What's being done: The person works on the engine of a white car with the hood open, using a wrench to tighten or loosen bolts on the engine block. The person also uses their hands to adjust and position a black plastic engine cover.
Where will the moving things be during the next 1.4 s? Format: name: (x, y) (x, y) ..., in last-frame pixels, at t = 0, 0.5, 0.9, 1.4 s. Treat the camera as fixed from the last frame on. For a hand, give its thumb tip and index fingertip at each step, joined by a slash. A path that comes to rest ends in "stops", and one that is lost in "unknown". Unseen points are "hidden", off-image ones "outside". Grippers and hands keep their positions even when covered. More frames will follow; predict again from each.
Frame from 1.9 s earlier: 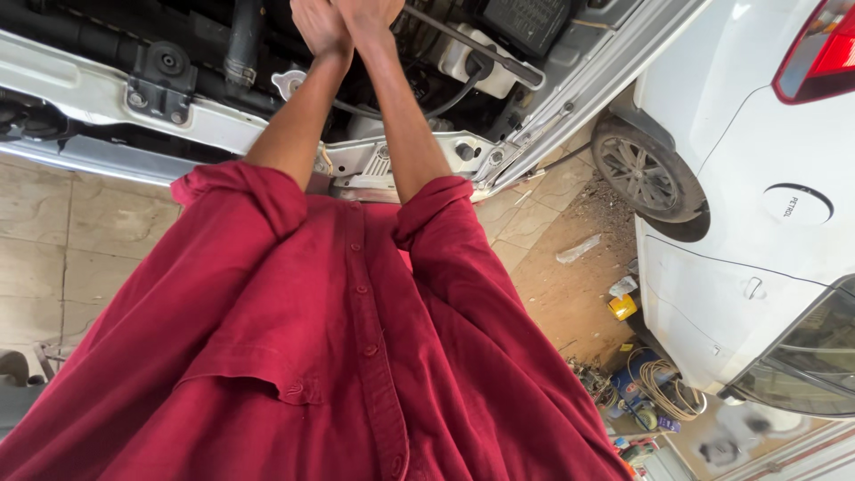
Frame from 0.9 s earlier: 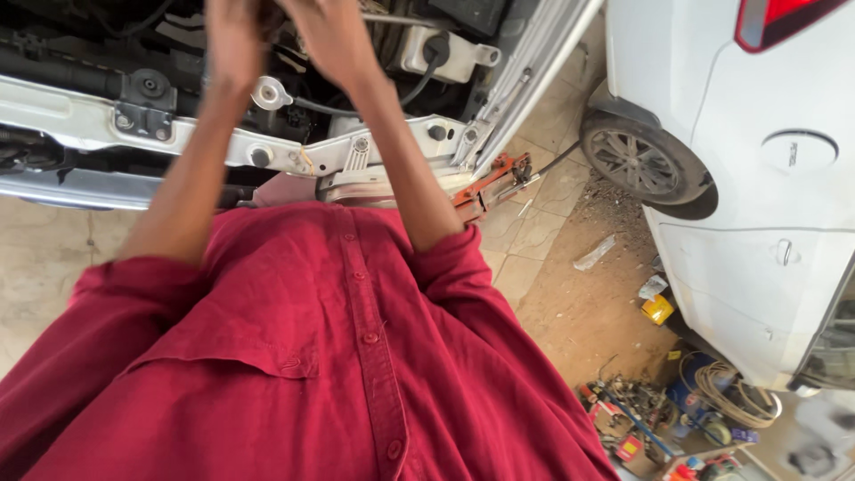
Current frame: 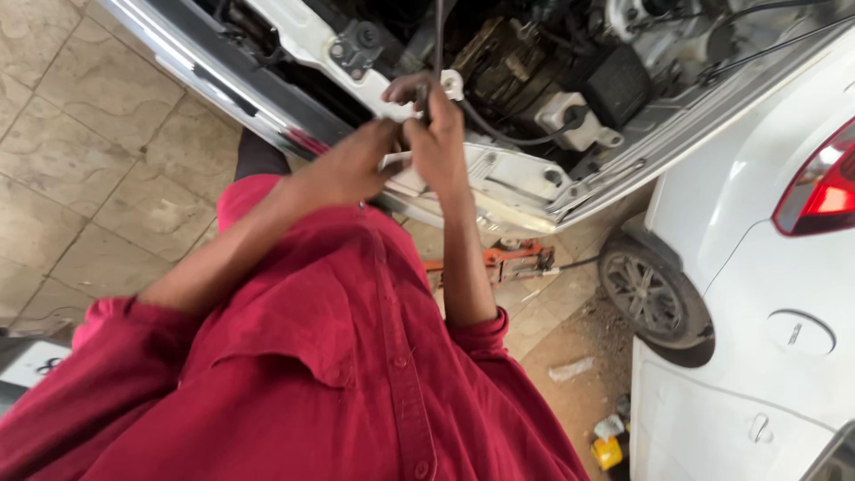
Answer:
long metal socket wrench: (437, 67) (434, 39) (427, 25) (426, 11)
left hand: (403, 163)/(403, 138) (408, 33)/(425, 22) (425, 15)/(430, 14) (412, 4)/(428, 7)
right hand: (417, 128)/(402, 101) (435, 63)/(428, 36) (421, 33)/(410, 5) (428, 20)/outside

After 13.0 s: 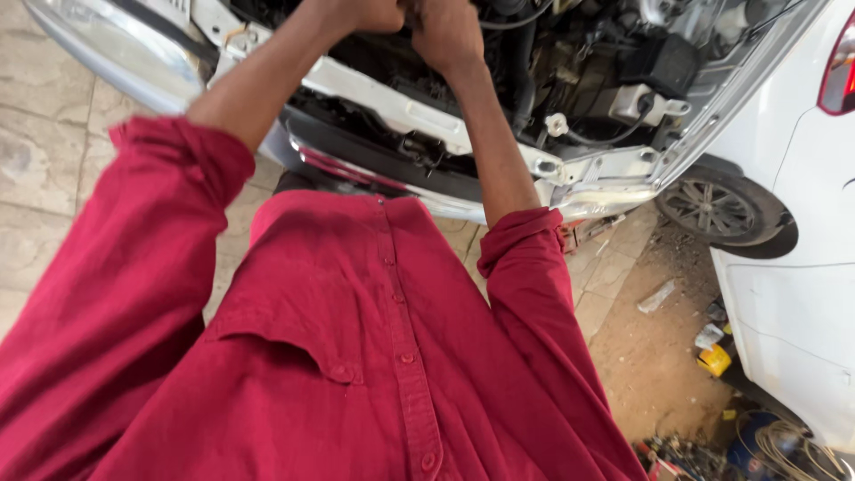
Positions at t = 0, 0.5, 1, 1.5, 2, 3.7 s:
long metal socket wrench: (409, 11) (411, 21) (400, 27) (396, 12) (414, 32) (431, 60)
right hand: (423, 16)/(419, 3) (419, 22)/(419, 22) (409, 28)/(417, 26) (414, 25)/outside (422, 13)/(451, 24) (442, 33)/(456, 26)

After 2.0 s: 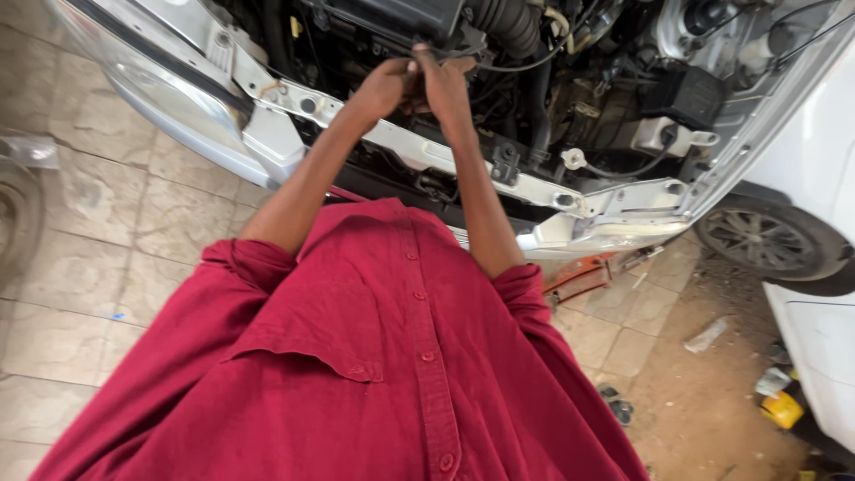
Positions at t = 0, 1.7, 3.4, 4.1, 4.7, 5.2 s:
long metal socket wrench: (417, 65) (433, 88) (418, 76) (406, 58) (427, 51) (461, 43)
left hand: (417, 65)/(425, 82) (429, 92)/(435, 71) (414, 66)/(417, 80) (404, 83)/(407, 46) (367, 83)/(370, 76) (341, 90)/(345, 87)
right hand: (423, 48)/(453, 57) (441, 63)/(455, 57) (431, 67)/(441, 58) (433, 62)/(427, 53) (454, 54)/(453, 60) (457, 43)/(462, 37)

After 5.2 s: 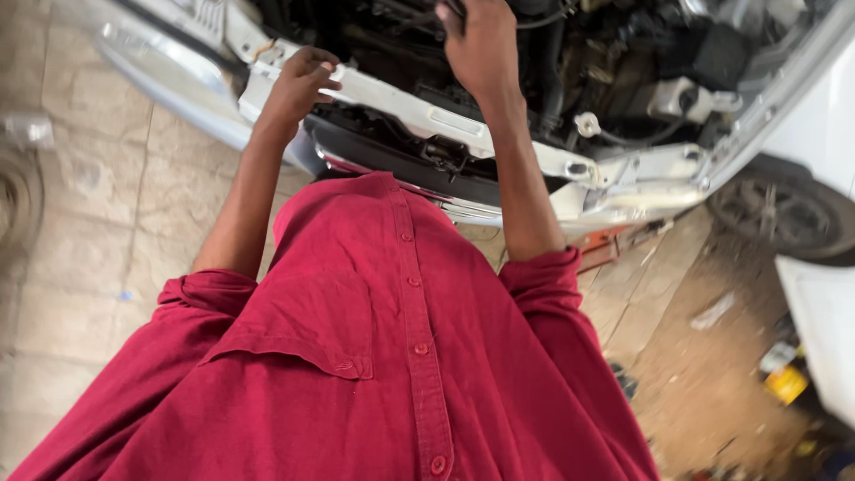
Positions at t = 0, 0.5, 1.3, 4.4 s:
long metal socket wrench: (449, 8) outside (324, 53) (280, 17)
left hand: (328, 64)/(333, 61) (186, 119)/(191, 118) (243, 70)/(249, 72) (278, 17)/(278, 16)
right hand: (444, 8)/(450, 1) outside (316, 57)/(320, 55) (293, 7)/(312, 3)

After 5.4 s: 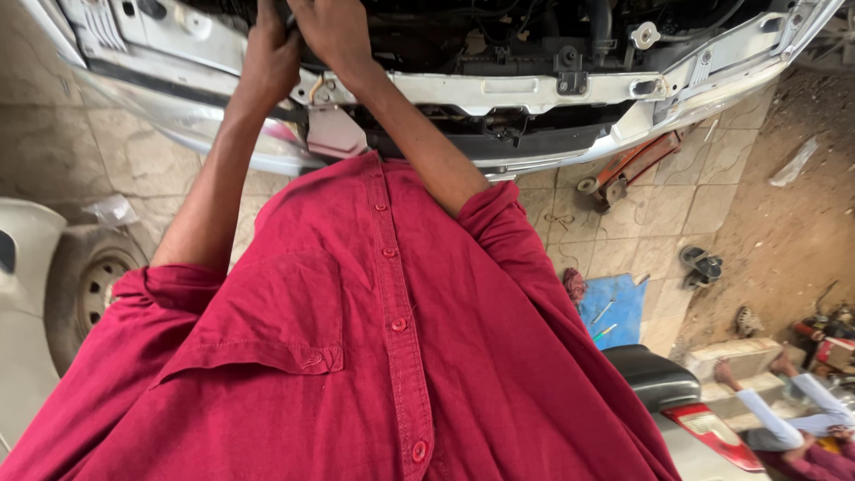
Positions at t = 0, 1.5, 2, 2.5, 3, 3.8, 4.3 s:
long metal socket wrench: (287, 16) hidden hidden hidden hidden hidden (309, 2)

